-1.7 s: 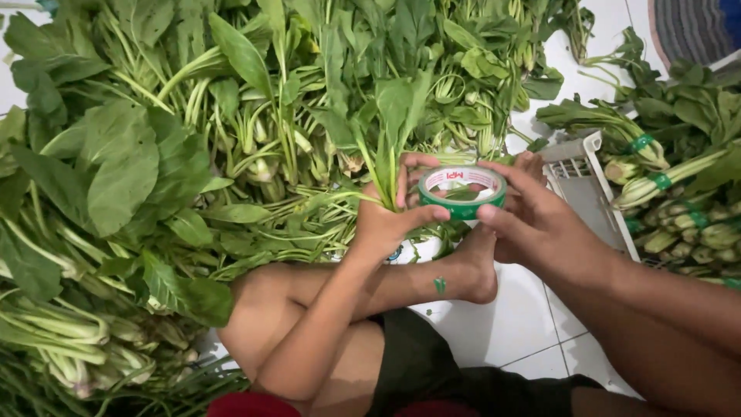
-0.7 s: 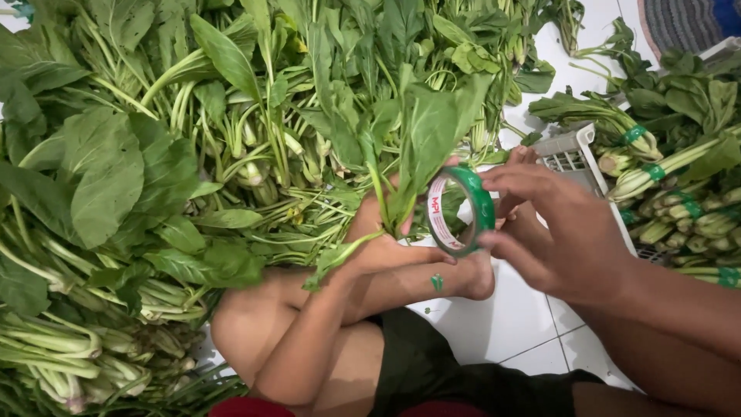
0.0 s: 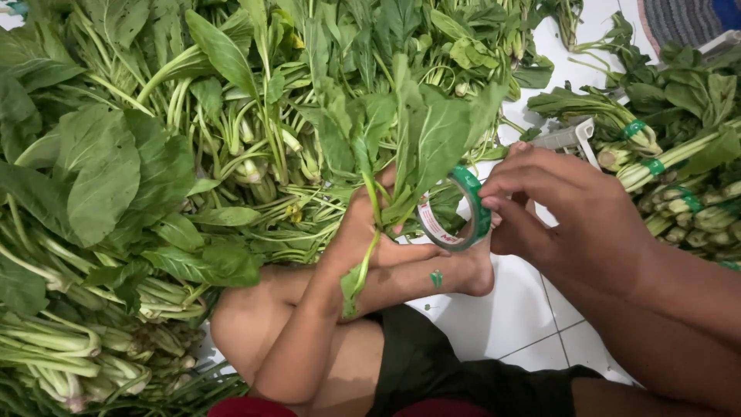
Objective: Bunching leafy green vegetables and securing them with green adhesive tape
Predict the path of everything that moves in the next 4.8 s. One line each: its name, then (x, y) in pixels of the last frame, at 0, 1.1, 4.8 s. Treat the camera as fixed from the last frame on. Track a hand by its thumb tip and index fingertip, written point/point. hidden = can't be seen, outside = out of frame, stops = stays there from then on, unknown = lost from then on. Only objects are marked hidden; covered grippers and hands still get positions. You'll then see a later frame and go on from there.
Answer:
green adhesive tape roll: (454, 208) (470, 217) (516, 324)
small bunch of leafy greens: (399, 162) (410, 174) (352, 267)
left hand: (441, 244)/(431, 176) (451, 251)/(444, 196) (423, 234)/(471, 231)
right hand: (488, 211)/(487, 194) (480, 221)/(500, 207) (577, 359)/(608, 351)

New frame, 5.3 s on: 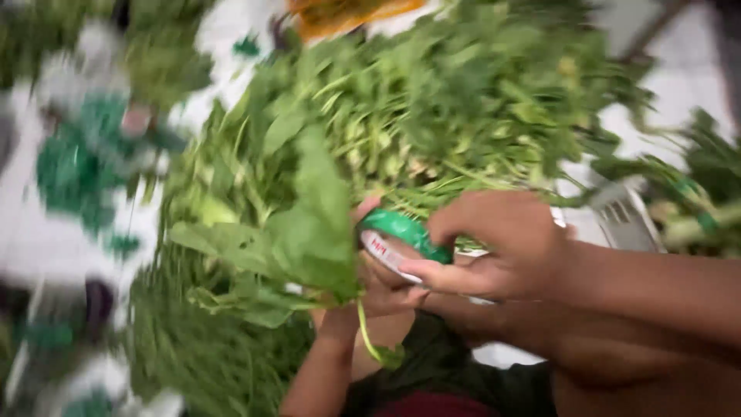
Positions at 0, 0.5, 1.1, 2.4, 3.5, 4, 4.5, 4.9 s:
green adhesive tape roll: (403, 246) (366, 322) (515, 386) (406, 255) (413, 289) (409, 281) stops
small bunch of leafy greens: (303, 249) (258, 342) (419, 377) (365, 248) (336, 250) (355, 253) (357, 251) (357, 257)
left hand: (393, 260)/(409, 211) (328, 296)/(355, 281) outside/(479, 366) (414, 284)/(392, 269) (352, 254)/(351, 242) (395, 251)/(382, 239) (423, 267)/(389, 241) (414, 262)/(391, 244)
right hand: (416, 261)/(440, 243) (380, 317)/(379, 299) (541, 338)/(529, 333) (405, 230)/(412, 229) (402, 269)/(407, 265) (402, 258)/(405, 258) (401, 253)/(407, 253) (400, 248)/(404, 244)

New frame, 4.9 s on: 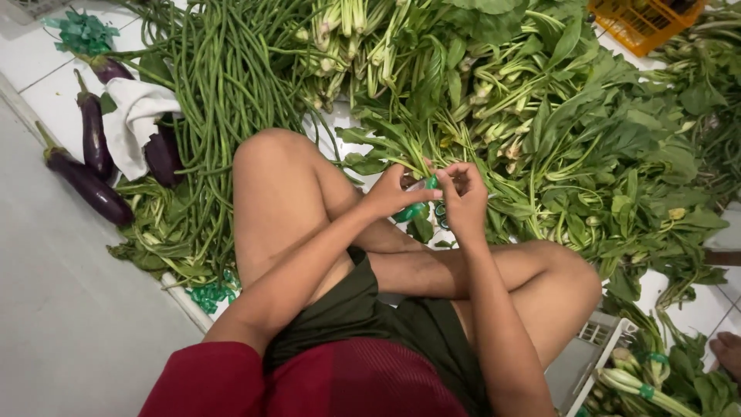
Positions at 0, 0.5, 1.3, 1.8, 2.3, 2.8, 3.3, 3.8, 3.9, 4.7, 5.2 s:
green adhesive tape roll: (416, 200) (413, 195) (417, 186) (413, 192) (415, 199) (422, 200) (423, 202) (421, 203) (422, 201) (423, 181) (418, 182)
left hand: (436, 193)/(429, 167) (427, 168)/(429, 164) (429, 165)/(429, 152) (429, 165)/(430, 152) (423, 160)/(429, 161) (424, 168)/(430, 161) (431, 181)/(433, 169) (434, 189)/(432, 172) (433, 190)/(431, 173) (436, 189)/(429, 167) (440, 204)/(423, 175)
right hand: (440, 171)/(446, 172) (433, 173)/(438, 174) (428, 177)/(432, 177) (431, 177)/(436, 177) (432, 174)/(437, 176) (436, 170)/(442, 172) (439, 169)/(444, 169) (441, 175)/(447, 176) (442, 178)/(448, 178) (440, 178)/(435, 169) (441, 177)/(433, 174)

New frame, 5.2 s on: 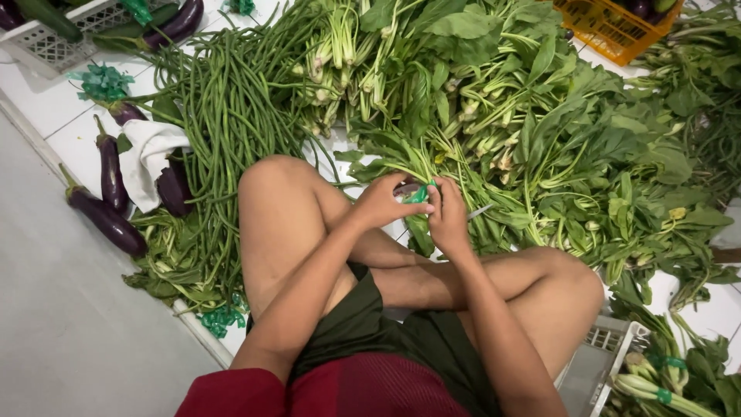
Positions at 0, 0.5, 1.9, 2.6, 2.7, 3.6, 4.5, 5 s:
green adhesive tape roll: (412, 192) (416, 188) (427, 197) (426, 190) (428, 191) (449, 180) (423, 177) (425, 180)
left hand: (435, 213)/(417, 186) (434, 194)/(420, 182) (420, 187)/(411, 185) (410, 184)/(405, 182) (411, 183)/(404, 182) (397, 178)/(404, 171) (399, 182)/(392, 170) (394, 175)/(392, 167)
right hand: (434, 187)/(427, 183) (442, 186)/(426, 192) (416, 194)/(420, 188) (432, 182)/(434, 187) (430, 184)/(442, 185) (435, 181)/(468, 171) (448, 221)/(463, 221) (451, 230)/(472, 218)

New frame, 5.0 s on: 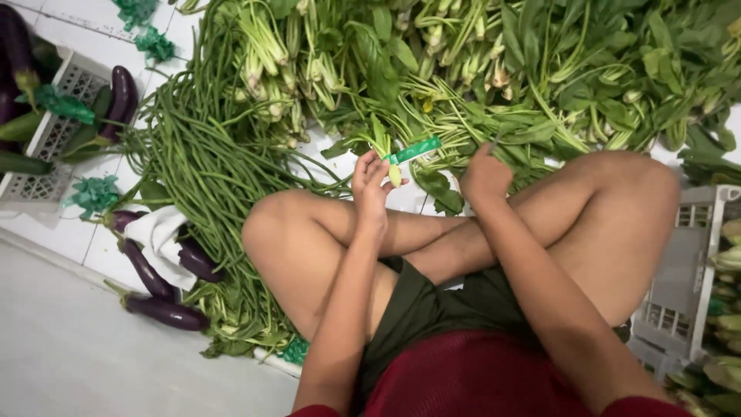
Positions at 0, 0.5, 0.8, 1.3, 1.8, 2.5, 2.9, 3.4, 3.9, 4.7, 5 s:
green adhesive tape roll: (419, 148) (415, 132) (414, 135) (420, 139) (417, 134) (416, 159) (413, 165) (421, 154) (417, 154) (430, 160) (404, 192)
small bunch of leafy greens: (377, 139) (372, 141) (373, 145) (381, 148) (380, 148) (379, 152) (372, 157) (376, 153) (381, 150) (395, 153) (391, 152)
dark-handled scissors: (473, 176) (451, 210) (426, 199) (424, 207) (422, 205) (422, 205) (423, 205) (436, 199) (430, 201) (428, 199) (436, 196)
left hand: (383, 162)/(377, 151) (384, 160)/(375, 150) (384, 163)/(377, 152) (387, 165)/(381, 154) (390, 168)/(382, 158) (390, 167)/(383, 159) (395, 164)/(385, 161) (399, 167)/(389, 164) (395, 166)/(392, 166) (402, 172)/(403, 162) (401, 172)/(399, 161)
right hand: (472, 175)/(489, 150) (450, 225)/(491, 160) (432, 223)/(427, 199) (428, 223)/(418, 223) (425, 226)/(415, 223) (426, 224)/(416, 220) (423, 226)/(416, 222) (435, 221)/(431, 217) (434, 218)/(425, 220) (424, 224)/(425, 209) (433, 215)/(441, 201)

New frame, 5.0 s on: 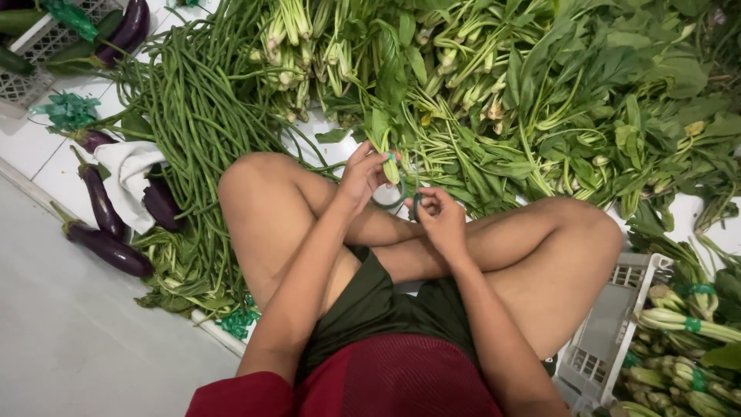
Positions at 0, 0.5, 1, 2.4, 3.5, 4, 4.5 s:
small bunch of leafy greens: (381, 134) (378, 127) (417, 140) hidden hidden hidden hidden
left hand: (386, 155)/(387, 146) (401, 165)/(387, 154) (428, 202)/(416, 181) outside (409, 177)/(416, 156) (414, 173)/(416, 165) (414, 175)/(412, 169)
right hand: (407, 205)/(417, 195) (420, 210)/(424, 206) (435, 200)/(434, 171) outside (462, 176)/(468, 176) (451, 201)/(452, 202) (461, 170)/(461, 172)

